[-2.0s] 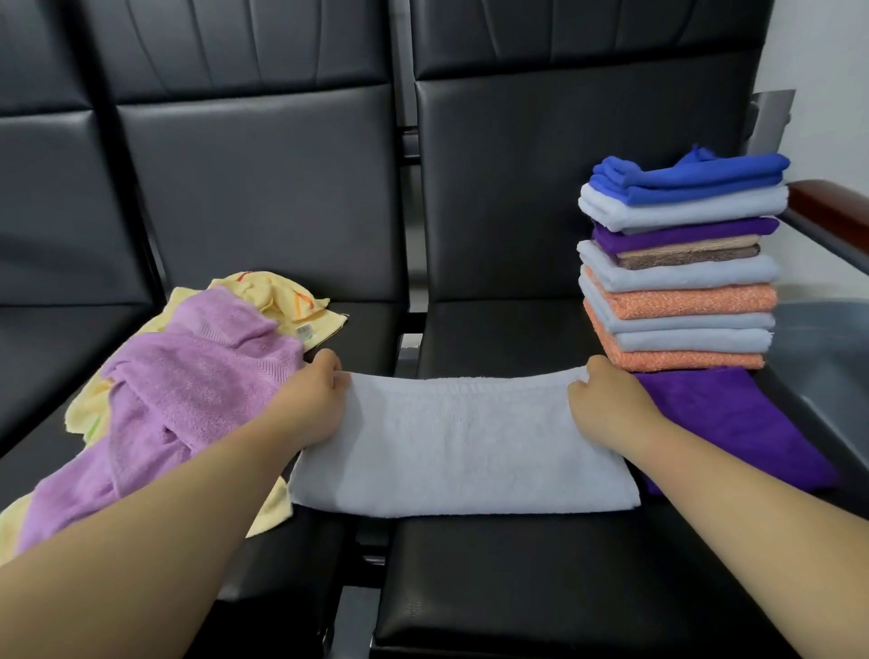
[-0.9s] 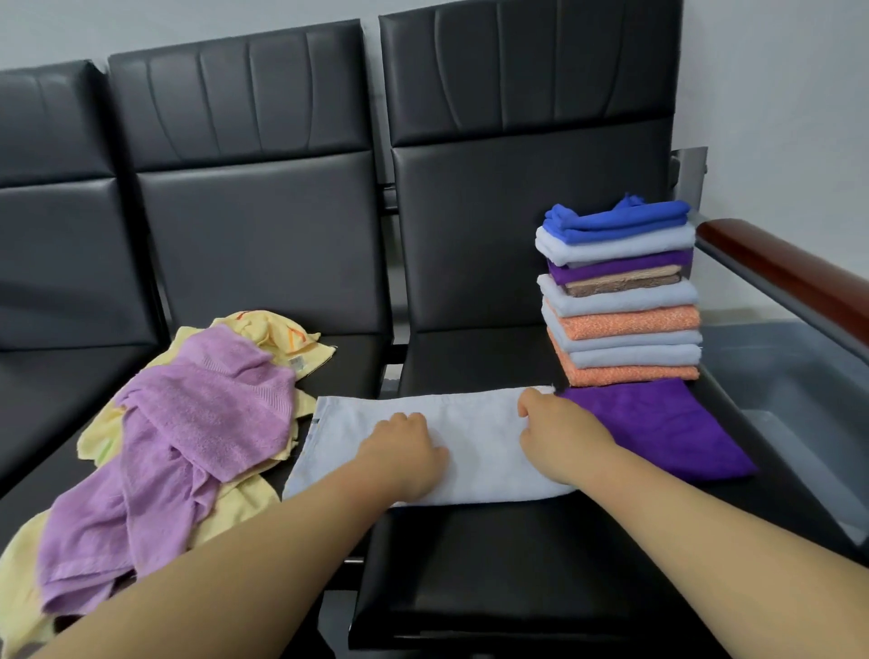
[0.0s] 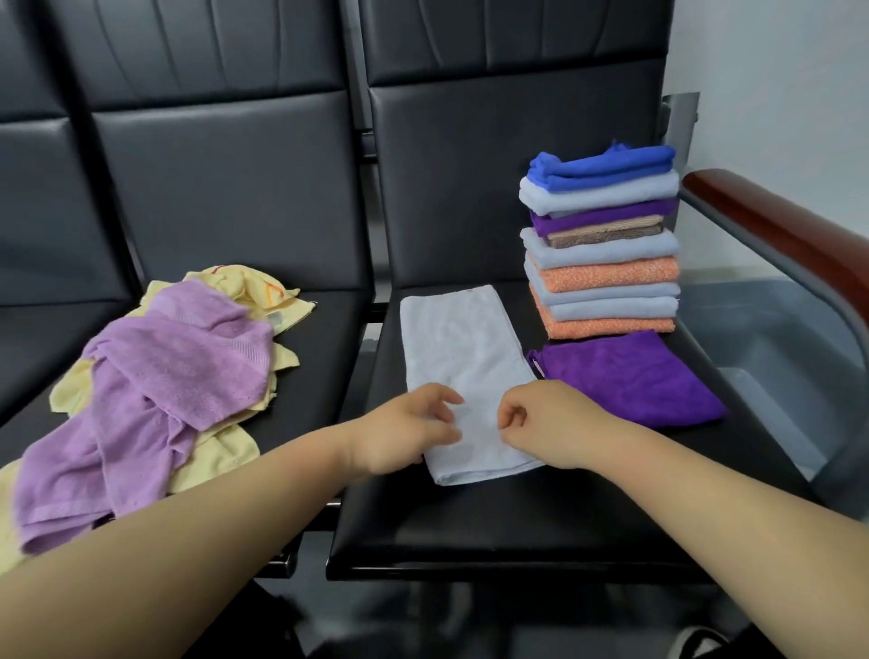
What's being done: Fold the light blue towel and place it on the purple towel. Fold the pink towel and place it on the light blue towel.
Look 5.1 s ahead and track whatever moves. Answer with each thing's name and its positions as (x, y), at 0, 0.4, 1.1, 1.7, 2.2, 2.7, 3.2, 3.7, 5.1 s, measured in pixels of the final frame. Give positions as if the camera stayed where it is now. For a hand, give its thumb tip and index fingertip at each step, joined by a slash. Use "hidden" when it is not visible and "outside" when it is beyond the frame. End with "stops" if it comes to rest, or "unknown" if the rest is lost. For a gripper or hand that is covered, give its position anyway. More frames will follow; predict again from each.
light blue towel: (463, 380) (466, 389) (446, 440) (433, 403) (428, 405) (546, 351) (663, 370) (697, 366) (617, 332)
pink towel: (156, 394) (156, 394) (156, 394) (156, 394) (156, 394) (156, 394) (156, 394) (156, 394) (190, 355)
left hand: (458, 432)/(465, 403) (434, 468)/(437, 463) (379, 420)/(380, 415) (362, 348)/(359, 341) (388, 393)/(380, 405) (478, 327)/(471, 336) (573, 344)/(556, 356) (518, 353)/(486, 359) (125, 319)/(151, 345)
right hand: (507, 425)/(500, 430) (496, 433)/(498, 439) (510, 427)/(498, 423) (478, 345)/(481, 331) (466, 378)/(490, 389) (578, 309)/(590, 310) (666, 353)/(686, 360) (598, 349)/(617, 334) (202, 253)/(192, 273)

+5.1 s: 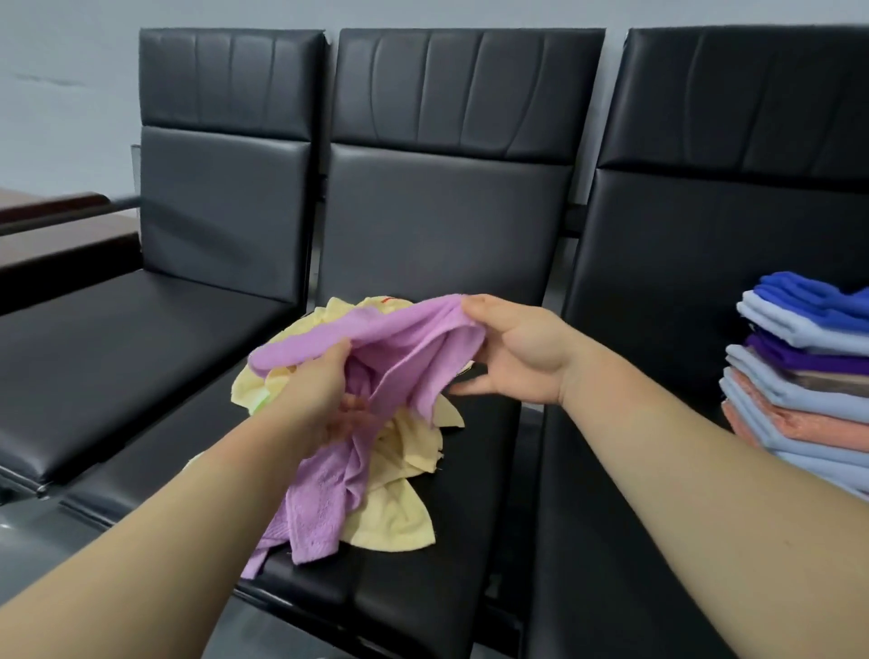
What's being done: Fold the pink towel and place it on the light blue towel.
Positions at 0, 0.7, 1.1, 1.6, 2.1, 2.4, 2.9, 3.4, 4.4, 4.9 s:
pink towel: (373, 387) (626, 422) (658, 503) (680, 523) (664, 500) (655, 503) (687, 500) (643, 483) (649, 524) (648, 524)
left hand: (352, 346)/(361, 375) (636, 366)/(651, 338) (665, 523)/(636, 482) (774, 518)/(752, 526) (663, 427)/(679, 438) (655, 457)/(667, 450) (786, 462)/(770, 478) (681, 400)/(694, 420) (644, 452)/(644, 461) (680, 497)/(665, 488)
right hand: (459, 308)/(436, 322) (769, 334)/(786, 358) (769, 485)/(762, 508) (779, 492)/(777, 482) (758, 524)/(819, 549) (791, 484)/(801, 495) (848, 442)/(760, 447) (744, 491)/(752, 505) (764, 568)/(839, 560) (772, 553)/(836, 561)

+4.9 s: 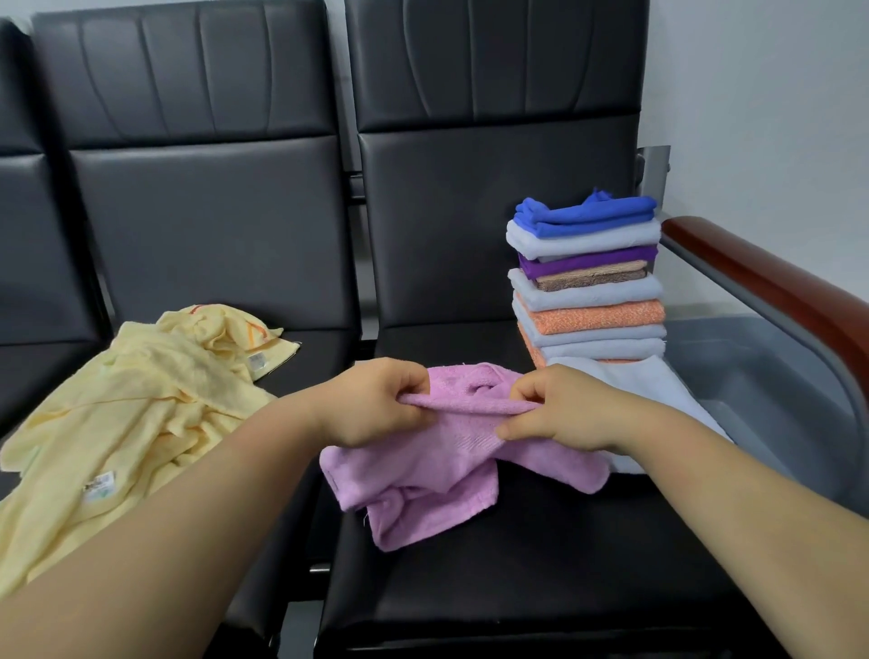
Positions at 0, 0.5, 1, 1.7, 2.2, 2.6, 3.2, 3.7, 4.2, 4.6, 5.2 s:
pink towel: (451, 442) (442, 442) (450, 430) (457, 418) (461, 415) (464, 421) (456, 405) (452, 394) (447, 410) (442, 405) (455, 410)
left hand: (430, 412)/(409, 409) (460, 422)/(441, 400) (428, 361)/(426, 364) (460, 367)/(439, 357) (443, 385)/(451, 376) (455, 433)/(458, 405) (467, 370)/(466, 340) (438, 356)/(452, 341) (415, 416)/(406, 399) (437, 356)/(447, 340) (430, 364)/(448, 348)
right hand: (497, 432)/(540, 421) (492, 440)/(517, 429) (491, 436)/(487, 411) (492, 447)/(510, 428) (490, 427)/(507, 422) (495, 432)/(512, 429) (498, 441)/(506, 421) (490, 416)/(499, 403) (498, 402)/(501, 389) (478, 427)/(498, 426) (501, 462)/(503, 434)

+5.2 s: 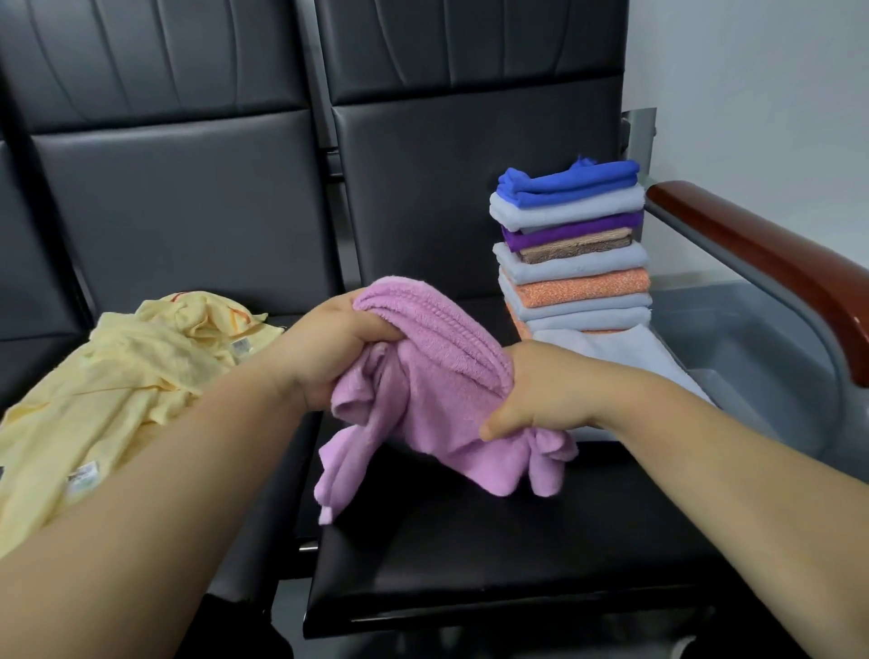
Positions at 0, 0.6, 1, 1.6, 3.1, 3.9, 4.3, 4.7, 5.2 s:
pink towel: (434, 385) (431, 393) (441, 397) (415, 374) (411, 464) (413, 467) (415, 468) (419, 467) (416, 451)
left hand: (406, 340)/(425, 322) (389, 357)/(395, 344) (405, 422)/(399, 384) (372, 373)/(379, 335) (378, 411)/(352, 435) (354, 411)/(338, 415) (356, 406)/(339, 409) (363, 402)/(352, 401) (360, 392)/(332, 383)
right hand: (482, 435)/(484, 407) (481, 437)/(479, 409) (490, 380)/(479, 359) (479, 380)/(496, 364) (456, 447)/(449, 417) (458, 377)/(447, 367) (473, 374)/(473, 373) (472, 379)/(473, 370) (483, 347)/(487, 350)

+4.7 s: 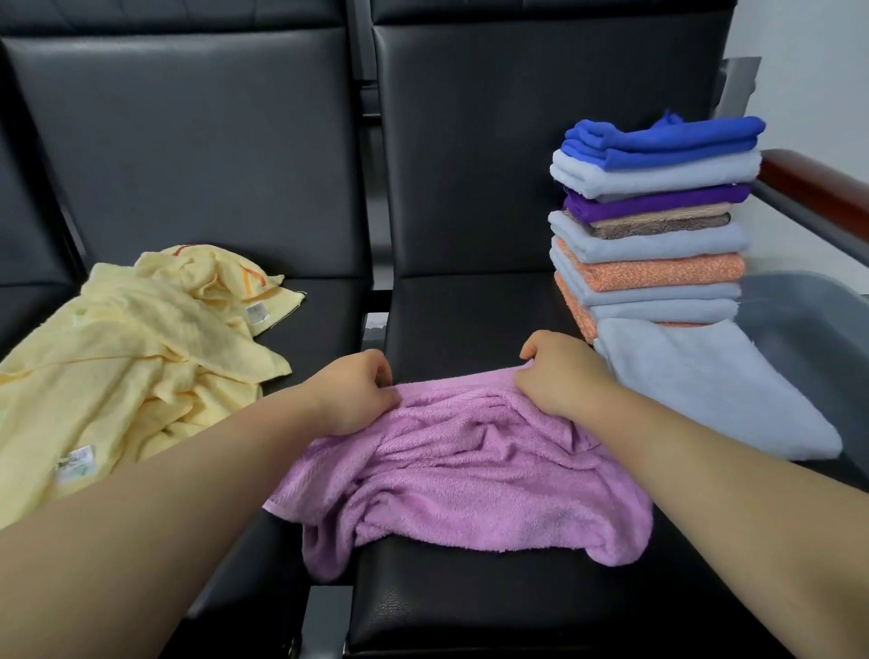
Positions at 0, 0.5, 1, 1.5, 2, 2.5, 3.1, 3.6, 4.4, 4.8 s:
pink towel: (462, 466) (468, 454) (473, 461) (477, 455) (477, 449) (472, 440) (441, 171) (444, 390) (437, 444) (441, 431)
left hand: (400, 389)/(387, 386) (402, 381)/(372, 369) (373, 422)/(338, 420) (340, 401)/(338, 413) (334, 390)/(310, 378) (301, 374)/(291, 384) (189, 67)/(203, 63) (260, 380)/(252, 393) (286, 351)/(296, 360) (300, 348)/(292, 360)
right hand: (526, 370)/(524, 359) (548, 337)/(556, 340) (590, 349)/(603, 354) (604, 347)/(615, 351) (610, 350)/(615, 354) (601, 357)/(591, 347) (668, 71)/(655, 66) (594, 380)/(600, 397) (560, 350)/(569, 371) (566, 354)/(566, 353)

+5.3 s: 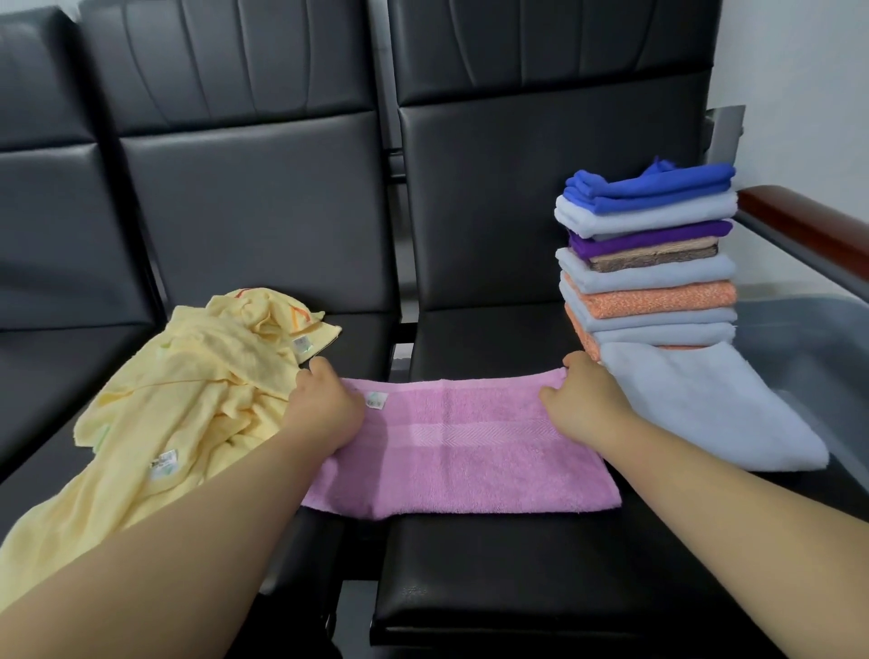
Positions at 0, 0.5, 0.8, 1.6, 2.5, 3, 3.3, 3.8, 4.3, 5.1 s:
pink towel: (462, 446) (474, 445) (512, 437) (513, 451) (498, 476) (490, 433) (488, 434) (509, 412) (709, 382) (737, 390)
left hand: (348, 389)/(329, 384) (456, 401)/(439, 407) (498, 410)/(508, 390) (460, 546)/(472, 512) (412, 421)/(419, 423) (417, 372)/(414, 390) (421, 388)/(396, 401) (428, 362)/(429, 387) (602, 332)/(598, 353) (513, 373)/(484, 382)
right hand: (549, 385)/(567, 362) (549, 421)/(545, 434) (544, 464)/(558, 487) (532, 513)/(533, 505) (550, 425)/(540, 418) (542, 377)/(540, 364) (530, 387)/(554, 399) (543, 362)/(557, 362) (738, 339)/(758, 344) (591, 384)/(606, 359)

